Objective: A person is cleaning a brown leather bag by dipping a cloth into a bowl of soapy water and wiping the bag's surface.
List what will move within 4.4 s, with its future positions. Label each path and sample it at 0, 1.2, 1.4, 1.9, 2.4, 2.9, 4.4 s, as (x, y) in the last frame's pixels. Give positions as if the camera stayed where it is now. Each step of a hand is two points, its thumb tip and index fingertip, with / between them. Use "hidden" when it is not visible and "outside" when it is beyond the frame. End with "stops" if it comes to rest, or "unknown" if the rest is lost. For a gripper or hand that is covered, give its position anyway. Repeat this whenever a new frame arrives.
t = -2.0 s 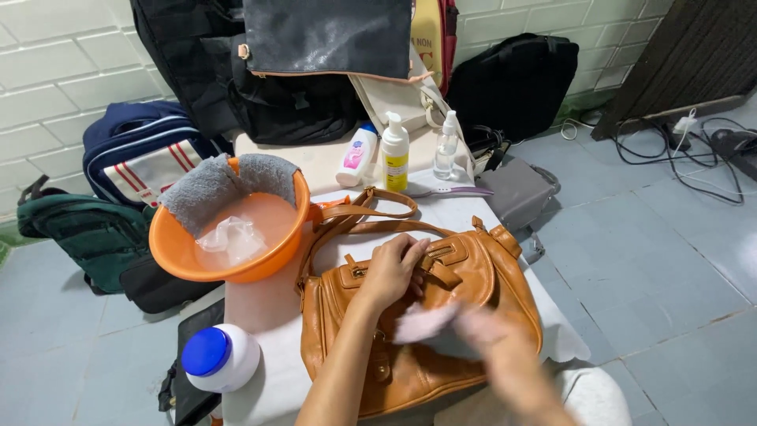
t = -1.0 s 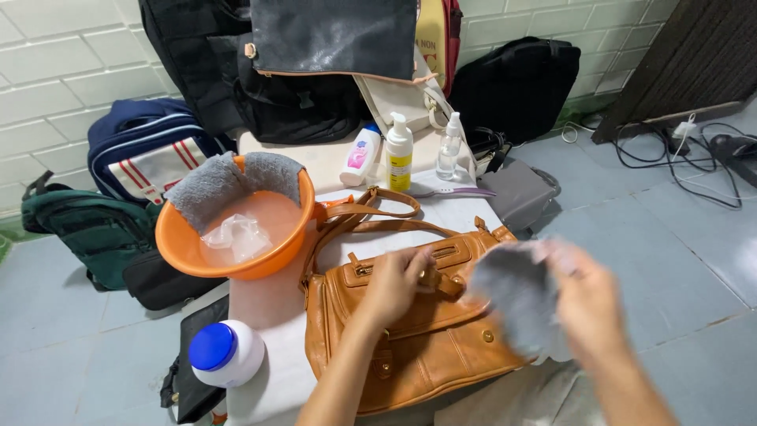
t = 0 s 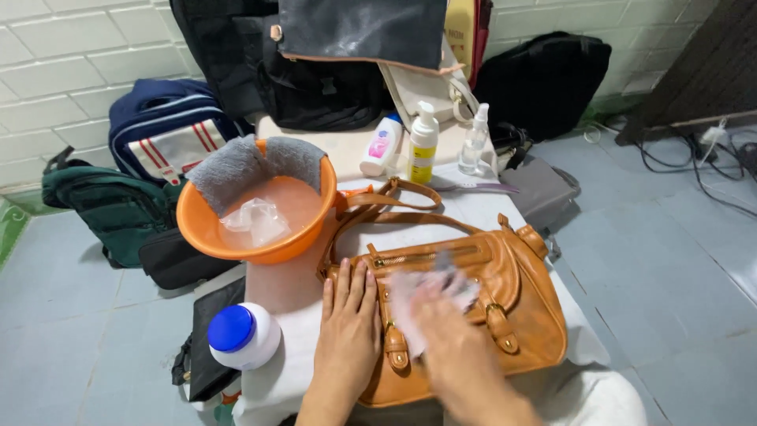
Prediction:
pink and gray cloth: (428, 296) (470, 256) (393, 296) (409, 273) (482, 223) (380, 272) (384, 279)
left hand: (376, 311)/(367, 272) (377, 310)/(368, 272) (376, 317)/(365, 269) (367, 310)/(340, 271) (357, 319)/(327, 291) (357, 324)/(327, 292) (370, 321)/(327, 291)
right hand: (434, 331)/(417, 287) (477, 278)/(459, 265) (407, 337)/(388, 299) (429, 277)/(409, 264) (490, 233)/(494, 231) (390, 297)/(380, 280) (386, 309)/(363, 290)

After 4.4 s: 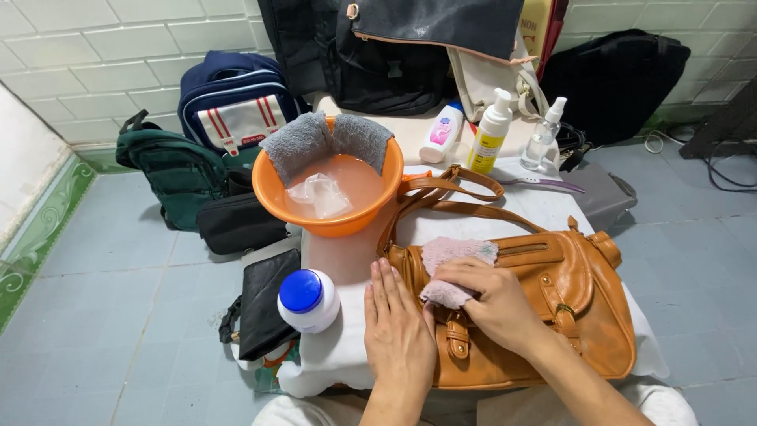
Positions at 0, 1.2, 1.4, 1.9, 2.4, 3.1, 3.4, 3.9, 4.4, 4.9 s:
pink and gray cloth: (455, 267) (475, 295) (512, 253) (478, 326) (481, 296) (553, 271) (619, 274) (520, 299) (519, 301) (526, 300)
left hand: (430, 308)/(391, 273) (427, 300)/(390, 273) (425, 300)/(387, 275) (421, 304)/(386, 273) (434, 300)/(387, 276) (462, 358)/(488, 306) (449, 375)/(471, 351) (469, 327)/(465, 326) (467, 307)/(466, 314) (461, 297)/(461, 300)
right hand: (455, 298)/(433, 276) (494, 333)/(462, 318) (539, 256)/(521, 244) (468, 366)/(449, 340) (484, 273)/(467, 292) (584, 230)/(561, 228) (668, 262)/(628, 255) (493, 329)/(493, 304) (490, 334)/(492, 317) (494, 333)/(496, 312)

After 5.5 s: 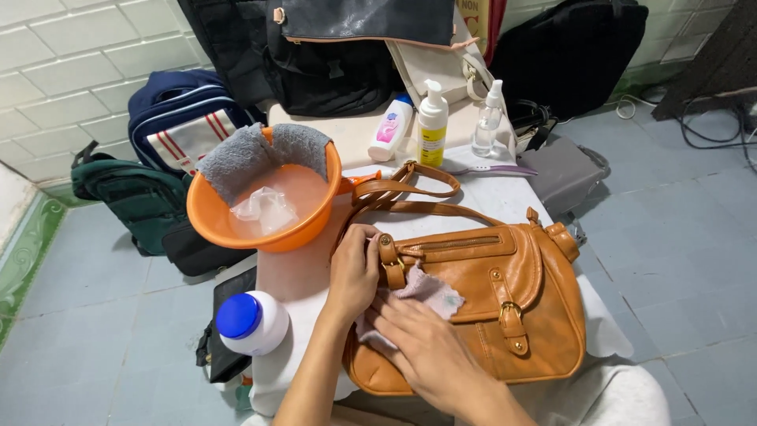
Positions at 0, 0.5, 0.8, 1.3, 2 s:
brown leather bag: (467, 308) (465, 304) (467, 308) (447, 309) (447, 309)
pink and gray cloth: (414, 302) (472, 259) (434, 324) (556, 229) (359, 290)
left hand: (377, 245)/(379, 241) (381, 247)/(379, 242) (384, 247)/(380, 242) (452, 362)/(420, 295) (433, 385)/(415, 340)
right hand: (383, 345)/(373, 319) (440, 297)/(452, 266) (456, 367)/(431, 333) (551, 222)/(552, 256) (362, 330)/(333, 315)

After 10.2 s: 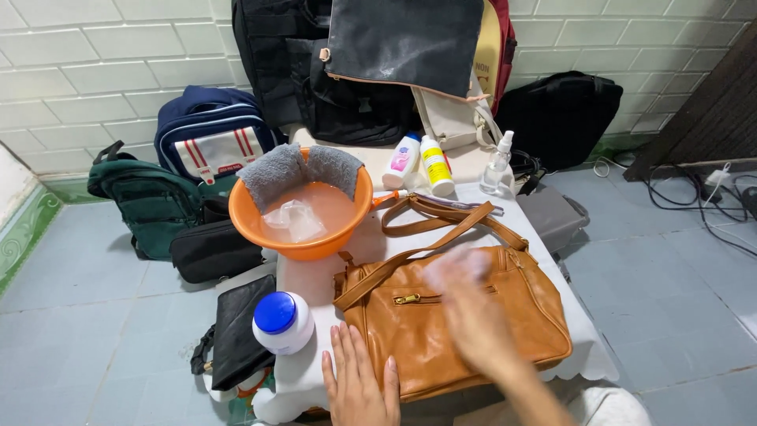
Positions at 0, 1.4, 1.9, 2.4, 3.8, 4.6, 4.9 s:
pink and gray cloth: (457, 270) (382, 274) (379, 322) (394, 331) (472, 328) (543, 296) (400, 337)
left hand: (392, 367)/(353, 332) (383, 374)/(359, 334) (384, 369)/(359, 333) (384, 371)/(365, 332) (376, 373)/(355, 333) stops
right hand: (450, 306)/(442, 267) (347, 330)/(358, 291) (361, 378)/(361, 331) (358, 400)/(363, 345) (455, 379)/(443, 340) (490, 318)/(513, 287) (381, 397)/(371, 351)

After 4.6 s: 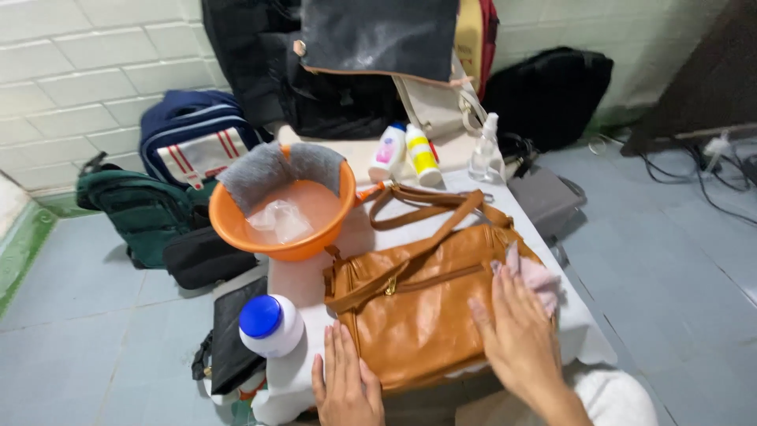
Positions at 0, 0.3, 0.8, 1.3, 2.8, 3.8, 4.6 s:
pink and gray cloth: (530, 279) (385, 330) (423, 355) (452, 339) (533, 245) (416, 316) (506, 279)
left hand: (361, 370)/(342, 331) (366, 367)/(347, 333) (382, 370)/(345, 322) (391, 310)/(429, 307) (410, 345)/(409, 327) (419, 368)/(351, 308) (422, 369)/(351, 311)
right hand: (477, 305)/(500, 272) (368, 391)/(357, 346) (446, 322)/(425, 310) (480, 308)/(459, 298) (546, 248)/(540, 218) (419, 347)/(389, 325) (494, 302)/(485, 269)

